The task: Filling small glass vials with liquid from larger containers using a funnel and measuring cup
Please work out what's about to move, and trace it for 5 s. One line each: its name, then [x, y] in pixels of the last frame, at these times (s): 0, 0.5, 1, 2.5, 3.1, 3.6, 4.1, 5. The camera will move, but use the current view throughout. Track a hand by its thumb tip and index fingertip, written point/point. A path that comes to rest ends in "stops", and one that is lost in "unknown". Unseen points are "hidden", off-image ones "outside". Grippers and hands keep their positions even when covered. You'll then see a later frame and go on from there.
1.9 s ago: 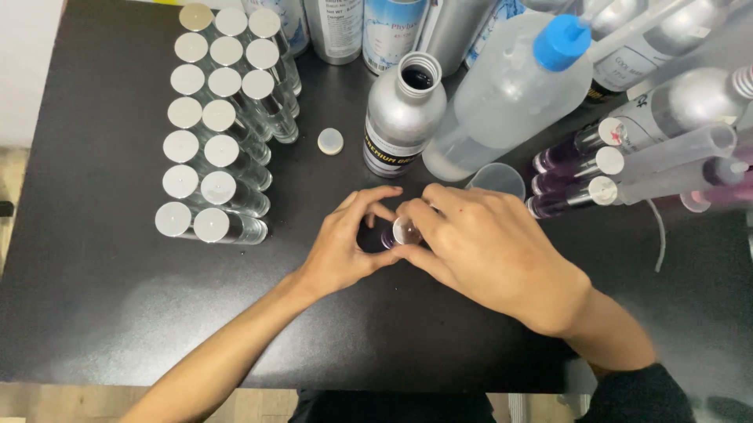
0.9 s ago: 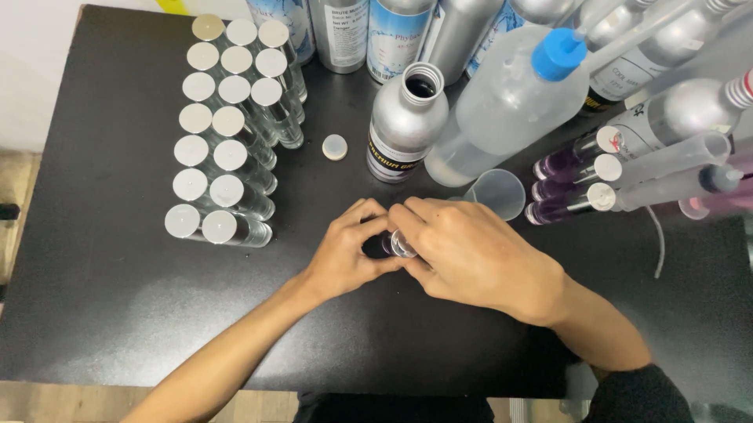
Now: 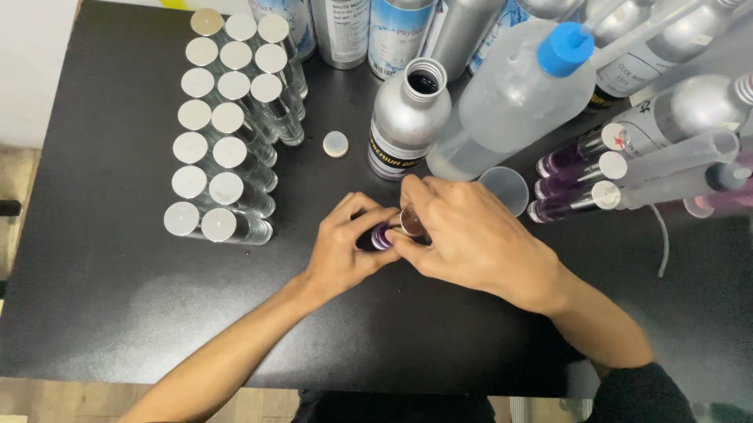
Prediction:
shiny silver vial cap: [411, 221] [454, 209] hidden [443, 219] [429, 221] [433, 213] [440, 209] [431, 196]
right hand: [392, 233]/[415, 212] [449, 220]/[434, 202] [404, 234]/[412, 218] [398, 218]/[415, 205] [394, 216]/[406, 213] [393, 216]/[403, 200] [400, 210]/[407, 188] [402, 224]/[401, 183]

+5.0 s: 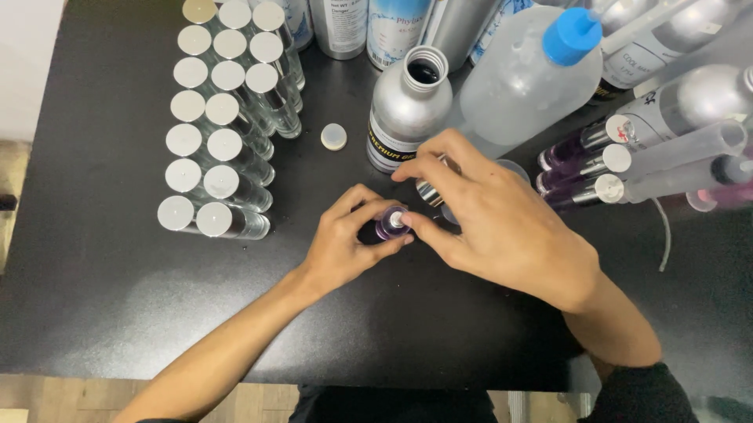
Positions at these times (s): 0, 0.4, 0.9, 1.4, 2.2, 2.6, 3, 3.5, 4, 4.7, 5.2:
glass spray vial of purple liquid: [391, 224] [391, 225] [389, 229] [387, 229] [383, 233] [383, 231] [381, 225] [388, 223] [390, 229] [435, 241] [500, 258]
shiny silver vial cap: [432, 190] [409, 209] [402, 215] [398, 219] [394, 227] [394, 221] [397, 211] [400, 213] [398, 223] [444, 242] [521, 261]
left hand: [411, 238]/[403, 207] [411, 239]/[400, 207] [408, 234]/[395, 220] [411, 236]/[395, 216] [405, 240]/[401, 221] [399, 239]/[405, 216] [388, 233]/[393, 228] [390, 237]/[403, 216] [396, 241]/[408, 217] [445, 259]/[448, 224] [498, 277]/[510, 241]
right hand: [402, 218]/[401, 177] [415, 228]/[392, 194] [413, 237]/[376, 223] [409, 235]/[373, 217] [408, 240]/[380, 204] [419, 235]/[390, 204] [399, 229]/[384, 187] [402, 234]/[385, 199] [375, 326]/[339, 290] [371, 331]/[374, 323] [374, 334]/[369, 324]

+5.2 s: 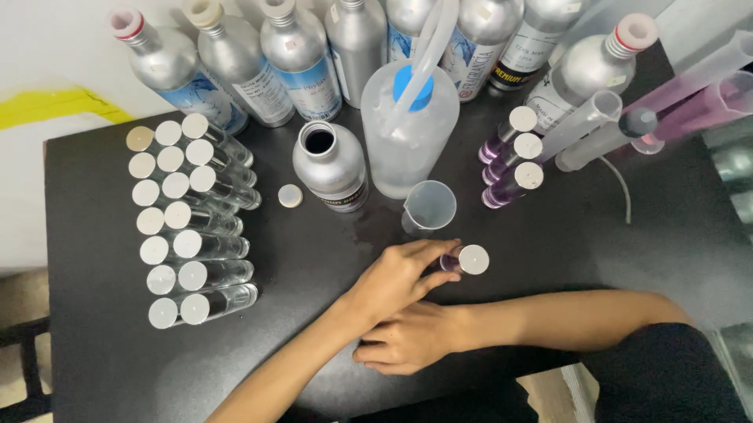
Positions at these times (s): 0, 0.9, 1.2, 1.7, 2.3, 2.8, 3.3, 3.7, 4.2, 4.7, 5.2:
glass spray vial of purple liquid: [454, 262] [499, 223] [501, 217] [503, 212] [504, 211] [506, 210] [507, 210] [510, 209] [513, 208] [503, 213] [503, 213]
shiny silver vial cap: [473, 260] [521, 219] [525, 211] [529, 205] [529, 204] [532, 202] stops
left hand: [456, 281]/[459, 244] [497, 244]/[485, 208] [498, 238]/[477, 222] [500, 233]/[479, 215] [500, 232]/[479, 215] [503, 231]/[481, 213] [506, 229]/[483, 209] [508, 229]/[483, 208] [514, 230]/[484, 214] [481, 294]/[473, 247] [368, 311]/[415, 267]
right hand: [366, 362]/[360, 354] [368, 361]/[360, 354] [368, 360]/[362, 354] [365, 358]/[363, 354] [367, 360]/[363, 353] [366, 358]/[364, 354] [365, 359]/[363, 354] [369, 360]/[364, 353] [366, 361]/[366, 352] [370, 361]/[358, 351] [367, 326]/[378, 322]

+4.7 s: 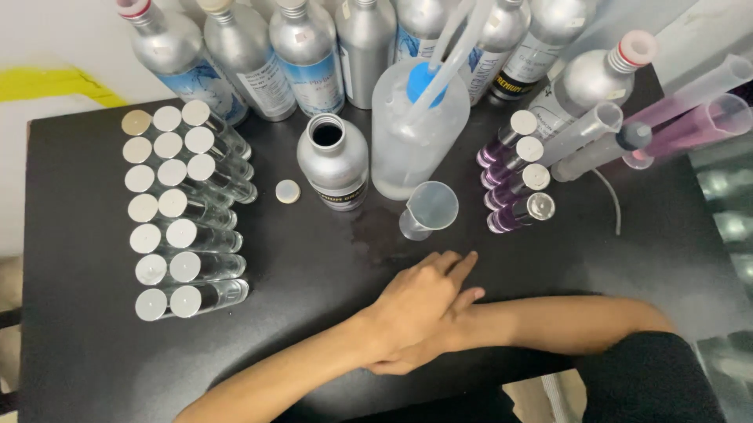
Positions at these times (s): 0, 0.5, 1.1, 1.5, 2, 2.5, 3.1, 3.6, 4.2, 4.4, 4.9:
clear plastic measuring cup: [428, 210] [428, 210] [428, 210] [353, 244] [313, 245] [302, 252] [299, 252] [290, 241] [314, 246] [323, 263] [320, 287]
open aluminium bottle with black label: [333, 162] [333, 162] [333, 162] [333, 162] [333, 162] [333, 162] [330, 164] [338, 189] [388, 230] [401, 227] [436, 231]
left hand: [479, 298]/[473, 252] [372, 308]/[418, 267] [350, 249]/[359, 252] [379, 292]/[346, 220] [336, 254]/[319, 242] [337, 260]/[312, 253] [265, 267]/[311, 257] [258, 248]/[315, 246] [281, 241]/[342, 228] [296, 232]/[348, 241] [316, 253]/[362, 268]
right hand: [363, 363]/[351, 352] [363, 327]/[373, 323] [423, 264]/[451, 251] [373, 273]/[380, 246] [350, 237]/[349, 216] [343, 215]/[355, 149] [300, 174]/[325, 112] [300, 185]/[334, 163] [364, 246]/[384, 200] [363, 269]/[403, 193] [395, 257]/[434, 197]

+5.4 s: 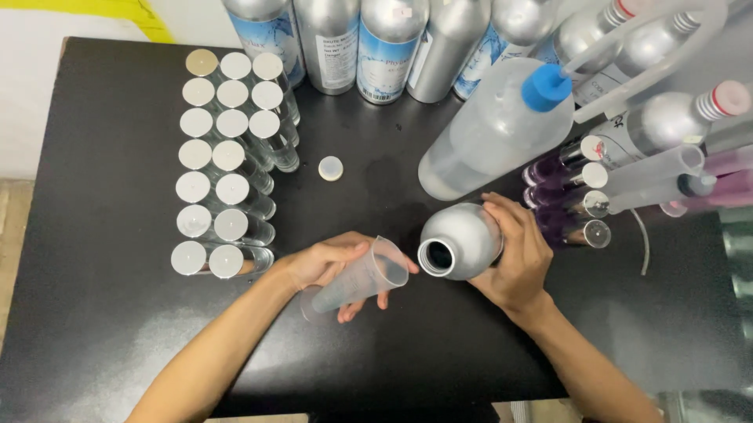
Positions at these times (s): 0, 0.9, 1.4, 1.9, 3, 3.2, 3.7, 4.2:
left hand: [366, 241]/[412, 269] [374, 251]/[404, 275] [375, 248]/[401, 279] [377, 250]/[402, 280] stops
right hand: [448, 240]/[487, 206] [463, 226]/[466, 207] stops

